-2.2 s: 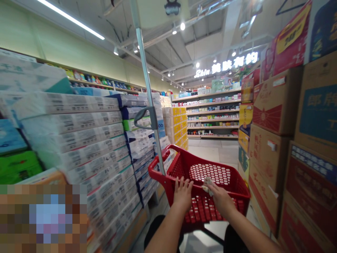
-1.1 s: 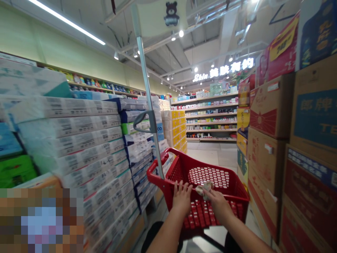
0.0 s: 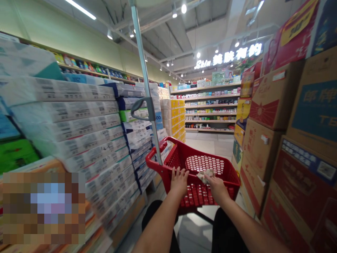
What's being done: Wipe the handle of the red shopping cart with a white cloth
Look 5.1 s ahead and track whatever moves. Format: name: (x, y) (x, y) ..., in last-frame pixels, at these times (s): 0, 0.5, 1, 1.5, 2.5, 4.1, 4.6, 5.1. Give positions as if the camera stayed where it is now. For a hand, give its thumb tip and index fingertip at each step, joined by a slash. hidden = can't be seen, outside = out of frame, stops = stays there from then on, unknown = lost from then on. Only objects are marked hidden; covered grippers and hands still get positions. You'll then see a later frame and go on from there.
white cloth: (205, 176) (205, 177) (208, 178) (203, 176) (208, 179) (177, 170) (180, 172) (179, 173)
left hand: (186, 185)/(187, 172) (186, 185)/(188, 173) (186, 185)/(189, 173) (185, 184)/(187, 172) (188, 182)/(188, 171) (181, 177)/(173, 169) (183, 176)/(176, 167) unknown
right hand: (212, 184)/(203, 176) (213, 184)/(206, 178) (214, 185)/(208, 178) (206, 185)/(202, 176) (214, 187)/(207, 179) (190, 195)/(184, 179) (194, 200)/(189, 184) (194, 200)/(189, 187)

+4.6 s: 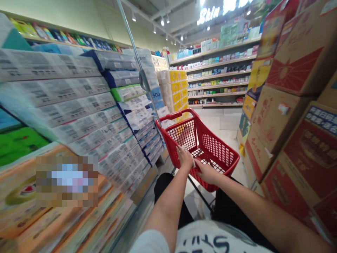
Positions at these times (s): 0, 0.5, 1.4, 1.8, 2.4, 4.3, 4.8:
white cloth: (184, 148) (183, 149) (180, 151) (180, 152) (179, 153) (181, 158) (178, 152)

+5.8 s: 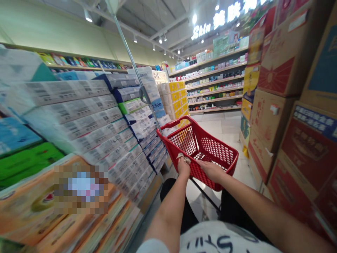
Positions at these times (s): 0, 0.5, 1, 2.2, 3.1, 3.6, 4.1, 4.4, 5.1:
white cloth: (183, 157) (194, 155) (192, 161) (192, 163) (191, 161) (194, 164) (198, 168) (200, 171) (205, 175)
left hand: (186, 161)/(185, 154) (193, 161)/(194, 152) (193, 164)/(191, 156) (197, 164)/(199, 163) (197, 162)/(197, 161) (197, 162)/(197, 163) (200, 161)/(199, 162) (201, 163)/(201, 163) (195, 156)/(194, 155)
right hand: (204, 168)/(195, 160) (207, 163)/(203, 159) (206, 166)/(201, 157) (208, 170)/(201, 158) (207, 170)/(200, 158) (207, 170)/(200, 158) (208, 171)/(201, 159) (206, 173)/(198, 162) (208, 173)/(201, 170)

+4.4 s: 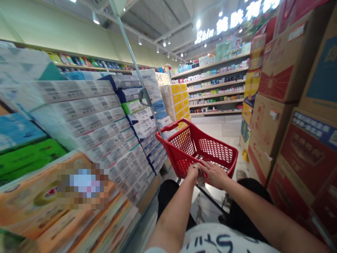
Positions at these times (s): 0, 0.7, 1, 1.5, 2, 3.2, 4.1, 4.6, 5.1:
white cloth: (200, 173) (204, 177) (204, 178) (199, 175) (199, 174) (197, 175) (204, 180) (204, 181) (202, 180)
left hand: (200, 165)/(200, 165) (194, 158)/(194, 157) (196, 161)/(197, 160) (197, 163)/(197, 160) (197, 164)/(197, 161) (197, 163)/(194, 160) stops
right hand: (205, 176)/(197, 164) (207, 175)/(200, 172) (204, 183)/(200, 183) (199, 178)/(196, 178) (200, 179)/(198, 179) (201, 182)/(195, 180) (206, 188)/(201, 189) (204, 189)/(200, 188) (202, 185)/(201, 186)

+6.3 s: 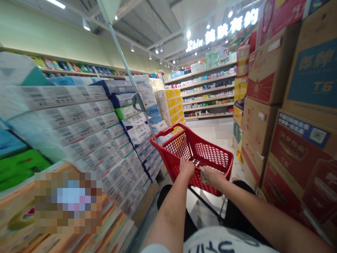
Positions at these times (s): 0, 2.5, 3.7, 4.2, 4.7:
left hand: (192, 165)/(190, 163) (192, 166)/(190, 164) (199, 166)/(197, 165) stops

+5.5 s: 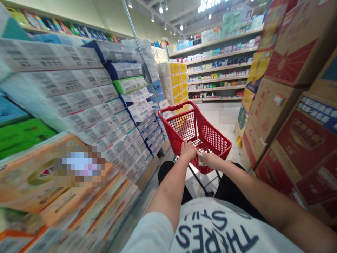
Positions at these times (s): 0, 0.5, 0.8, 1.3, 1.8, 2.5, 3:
white cloth: (201, 158) (201, 153) (199, 151) (201, 152) (200, 153) (200, 150) (199, 153)
right hand: (201, 157)/(200, 159) (202, 155)/(199, 155) (200, 156)/(197, 152) (200, 153)/(201, 154) (199, 159)/(198, 151) (203, 160)/(197, 154) (203, 161)/(197, 155)

